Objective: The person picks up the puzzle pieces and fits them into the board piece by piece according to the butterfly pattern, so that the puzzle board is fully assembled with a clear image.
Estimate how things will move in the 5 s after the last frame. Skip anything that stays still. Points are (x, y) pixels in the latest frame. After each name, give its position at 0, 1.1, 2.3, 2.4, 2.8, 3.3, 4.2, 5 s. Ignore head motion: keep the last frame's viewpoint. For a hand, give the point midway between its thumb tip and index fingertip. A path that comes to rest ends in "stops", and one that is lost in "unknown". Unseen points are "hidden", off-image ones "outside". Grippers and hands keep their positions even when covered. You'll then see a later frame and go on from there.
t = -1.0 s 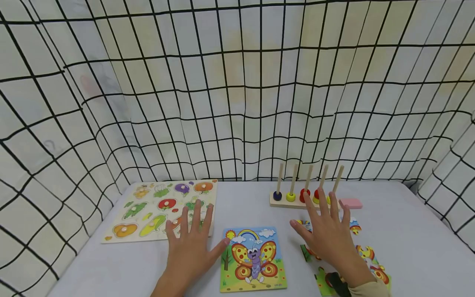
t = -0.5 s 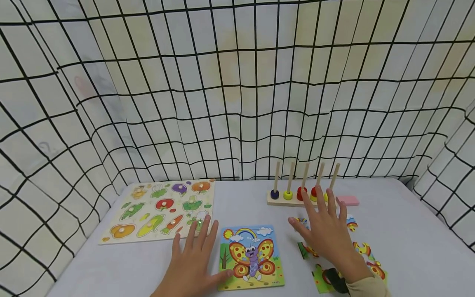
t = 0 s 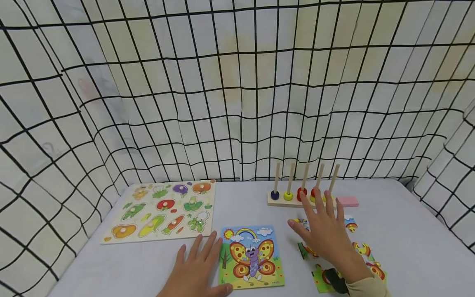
sun jigsaw piece: (301, 224) (301, 224) (298, 226) (297, 226) (278, 229) (252, 233) (231, 236) (229, 237)
right hand: (285, 207) (286, 216) (286, 218) (284, 217) (267, 218) (245, 223) (226, 227) (224, 232)

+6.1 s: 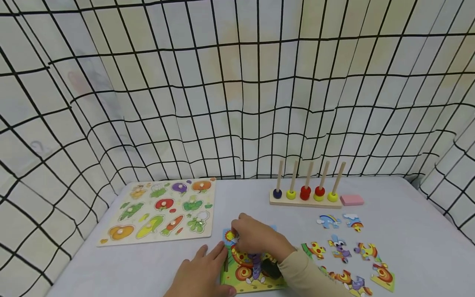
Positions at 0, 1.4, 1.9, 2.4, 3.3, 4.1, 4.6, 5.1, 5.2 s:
right hand: (227, 242) (253, 224) (286, 209) (306, 203) (310, 220) stops

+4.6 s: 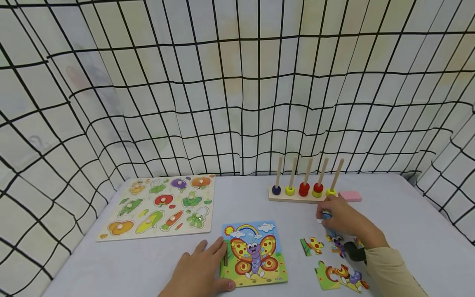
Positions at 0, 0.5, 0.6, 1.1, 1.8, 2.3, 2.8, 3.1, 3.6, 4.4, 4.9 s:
rainbow jigsaw piece: (325, 216) (325, 217) (324, 216) (325, 216) (298, 218) (270, 224) (253, 228) (247, 230) stops
right hand: (309, 222) (310, 219) (310, 219) (309, 219) (288, 214) (263, 218) (247, 222) (241, 223) (240, 225) (240, 229) (238, 231)

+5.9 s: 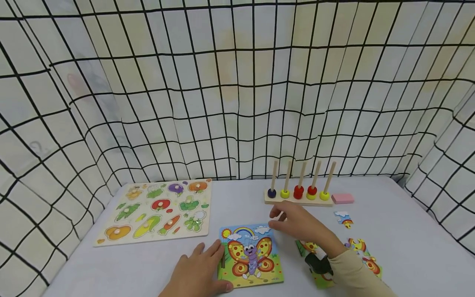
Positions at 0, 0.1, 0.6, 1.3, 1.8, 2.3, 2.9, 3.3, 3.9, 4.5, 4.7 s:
right hand: (260, 221) (267, 221) (295, 217) (321, 214) (328, 220) (328, 222) (330, 224) (330, 224) (330, 224) (331, 218) (332, 217)

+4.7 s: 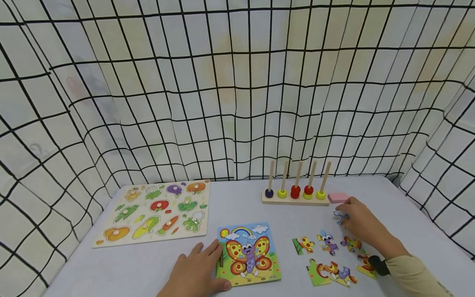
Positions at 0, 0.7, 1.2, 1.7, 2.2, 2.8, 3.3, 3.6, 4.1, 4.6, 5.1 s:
cloud and wing tip jigsaw piece: (340, 217) (322, 219) (295, 218) (274, 223) (261, 228) (259, 230) stops
right hand: (328, 216) (308, 211) (281, 211) (263, 216) (251, 223) (248, 227) (248, 229) (248, 230) (246, 230) (246, 235) (246, 239)

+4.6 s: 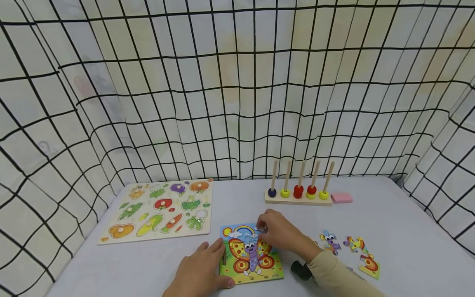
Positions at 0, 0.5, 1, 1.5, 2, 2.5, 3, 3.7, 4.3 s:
right hand: (249, 233) (249, 238) (252, 234) (270, 225) (278, 228) (287, 236) (288, 244) stops

